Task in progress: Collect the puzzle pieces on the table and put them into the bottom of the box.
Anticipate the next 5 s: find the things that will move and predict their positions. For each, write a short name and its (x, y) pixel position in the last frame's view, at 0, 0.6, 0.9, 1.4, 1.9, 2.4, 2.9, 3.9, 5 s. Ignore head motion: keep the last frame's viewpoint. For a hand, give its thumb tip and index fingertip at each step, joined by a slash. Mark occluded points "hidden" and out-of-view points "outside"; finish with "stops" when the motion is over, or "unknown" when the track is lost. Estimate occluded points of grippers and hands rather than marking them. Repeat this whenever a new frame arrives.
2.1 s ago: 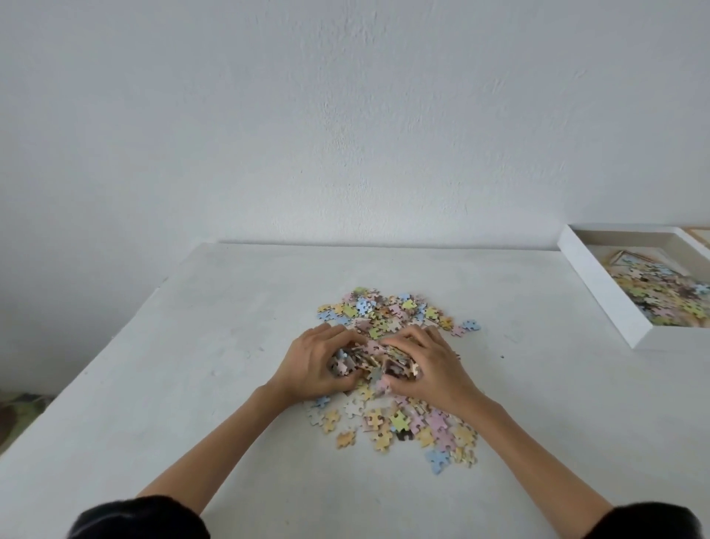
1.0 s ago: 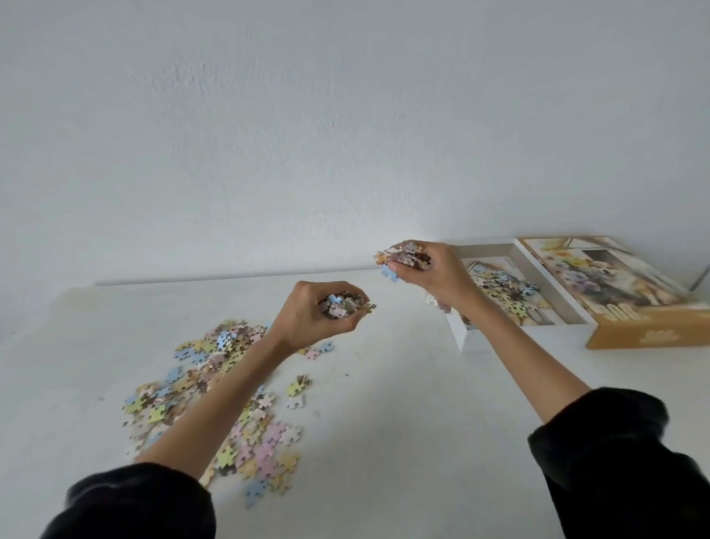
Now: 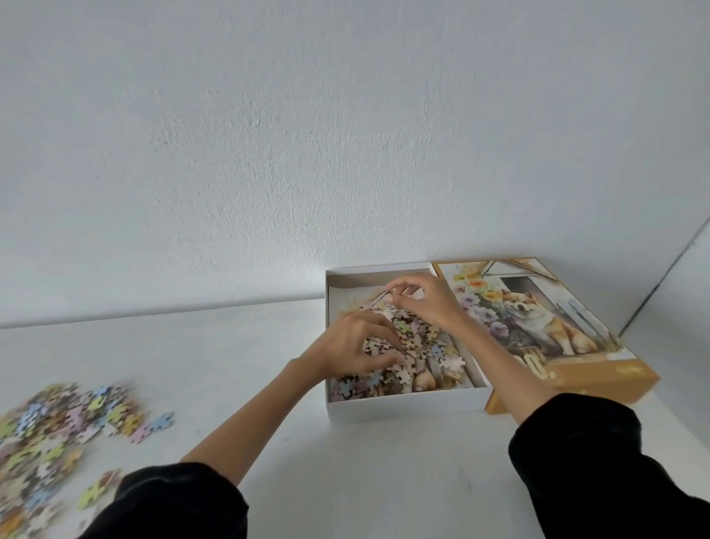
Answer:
colorful jigsaw puzzle pieces: (399, 328) outside outside outside outside outside outside (10, 431) (370, 308)
left hand: (406, 356)/(402, 351) (370, 352)/(374, 351) (258, 399)/(273, 396) outside outside outside outside outside (380, 336)/(385, 327)
right hand: (384, 298)/(383, 292) (364, 292)/(359, 288) (277, 318)/(272, 311) (35, 442)/(29, 432) outside/(58, 389) outside/(26, 386) outside/(4, 429) (25, 417)/(28, 393) (373, 288)/(374, 269)

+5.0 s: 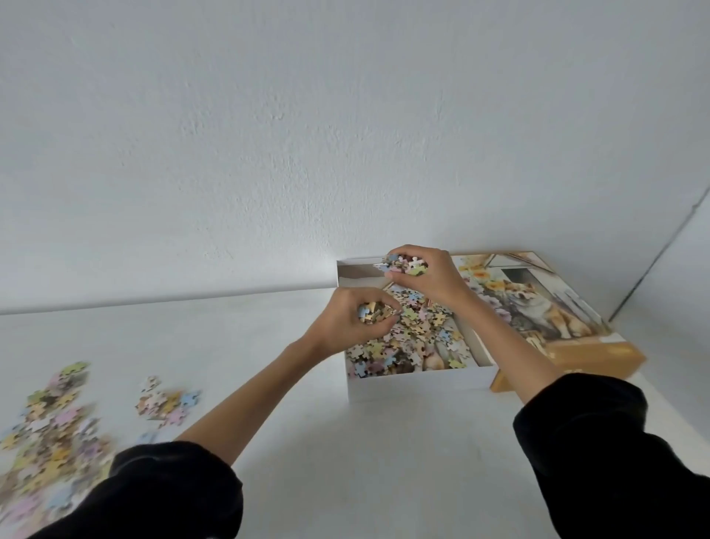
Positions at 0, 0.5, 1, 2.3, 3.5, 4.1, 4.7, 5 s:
colorful jigsaw puzzle pieces: (388, 291) (407, 319) (32, 461) outside (57, 474) (79, 434) (212, 327) (329, 291)
left hand: (395, 318)/(400, 310) (420, 336)/(415, 340) (379, 344)/(384, 346) outside (0, 521)/(37, 449) outside (160, 363)/(156, 365) (314, 313)/(306, 323)
right hand: (387, 275)/(387, 258) (395, 293)/(393, 288) (369, 288)/(365, 281) outside/(46, 492) (23, 510)/(71, 448) (70, 443)/(63, 430) (221, 321)/(213, 313) (347, 280)/(343, 272)

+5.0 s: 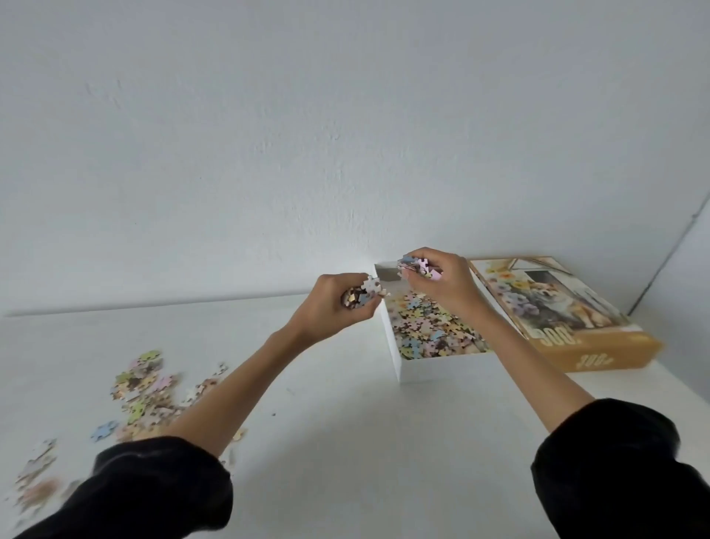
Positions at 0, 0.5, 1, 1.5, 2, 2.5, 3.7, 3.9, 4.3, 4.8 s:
colorful jigsaw puzzle pieces: (386, 281) (444, 302) (162, 421) (162, 421) (162, 421) (141, 446) (147, 435) (147, 435) (154, 435) (137, 422)
left hand: (377, 298)/(371, 306) (458, 320)/(451, 315) (455, 316)/(450, 318) (337, 332)/(342, 332) (142, 458)/(162, 415) (114, 511)/(138, 438) (31, 487)/(76, 437) (2, 490)/(49, 441) outside/(14, 441) (40, 487)/(58, 415)
right hand: (403, 272)/(399, 264) (442, 285)/(442, 279) (436, 282)/(434, 281) (347, 291)/(341, 290) (211, 390)/(212, 369) (118, 486)/(160, 407) outside outside outside (69, 494)/(112, 411)

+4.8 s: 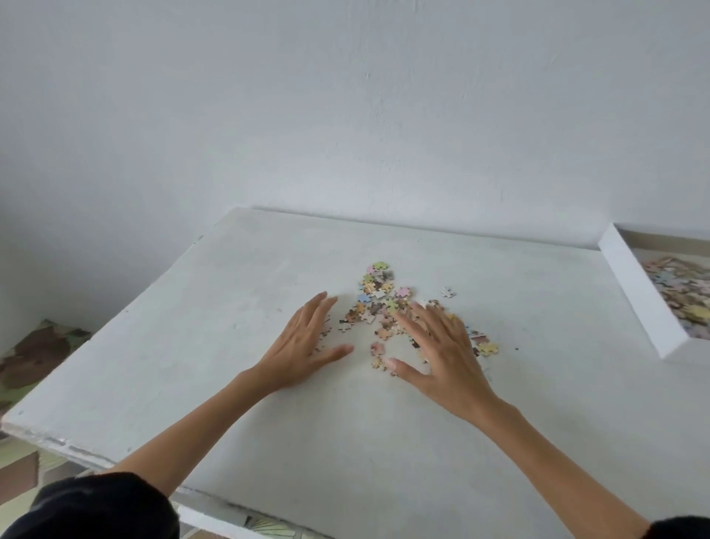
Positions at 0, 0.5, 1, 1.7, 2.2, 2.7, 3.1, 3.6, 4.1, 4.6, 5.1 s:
colorful jigsaw puzzle pieces: (388, 319) (401, 317) (410, 323) (406, 320) (398, 313) (432, 274) (546, 245) outside outside (441, 314) (441, 314)
left hand: (353, 347)/(338, 296) (385, 307)/(373, 270) (401, 293)/(404, 274) (395, 339)/(401, 279) (391, 316)/(383, 310) (427, 284)/(425, 279) (545, 268)/(539, 261) outside outside outside outside
right hand: (390, 360)/(395, 305) (421, 319)/(431, 279) (434, 335)/(430, 289) (410, 342)/(413, 284) (413, 308)/(410, 304) (456, 264)/(449, 254) (579, 224)/(571, 213) outside outside outside outside

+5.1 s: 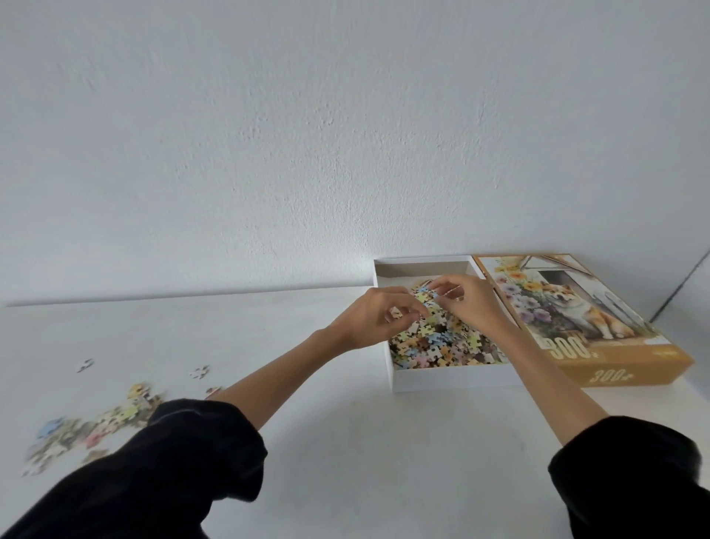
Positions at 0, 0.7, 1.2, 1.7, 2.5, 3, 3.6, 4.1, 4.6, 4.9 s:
colorful jigsaw puzzle pieces: (117, 419) (117, 419) (117, 419) (88, 434) (87, 428) (87, 438) (96, 432) (100, 432) (105, 434) (106, 430)
left hand: (418, 314)/(429, 315) (327, 333)/(343, 332) (131, 400)/(152, 390) (85, 426)/(128, 380) (64, 455)/(105, 380) (79, 496)/(120, 383) (96, 457)/(130, 387) (105, 444)/(117, 424) (98, 448)/(105, 435) (98, 445)/(104, 434)
right hand: (434, 300)/(427, 289) (364, 297)/(351, 292) (202, 398)/(222, 366) (102, 483)/(160, 394) (131, 404)/(127, 382) (114, 507)/(148, 397) (114, 449)/(139, 385) (116, 438)/(137, 415) (128, 432)/(136, 420) (131, 427)/(136, 416)

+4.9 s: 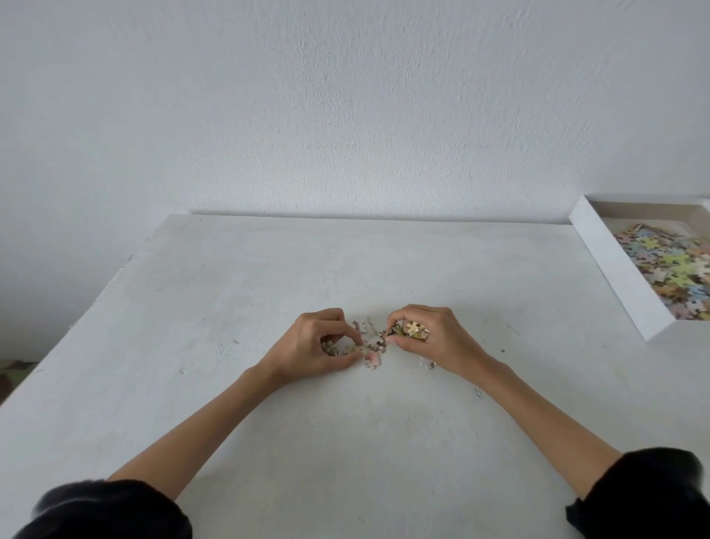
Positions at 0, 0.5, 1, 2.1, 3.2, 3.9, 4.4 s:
colorful jigsaw puzzle pieces: (376, 338) (386, 328) (470, 281) outside (437, 348) (380, 354) (375, 350)
left hand: (364, 351)/(361, 341) (367, 343)/(367, 331) (448, 294)/(449, 282) outside (597, 298)/(599, 302) (337, 372)/(325, 311) (368, 359)/(373, 315)
right hand: (386, 338)/(385, 329) (400, 319)/(401, 317) (477, 278)/(479, 276) outside (611, 248)/(598, 242) (402, 371)/(403, 302) (391, 355)/(383, 325)

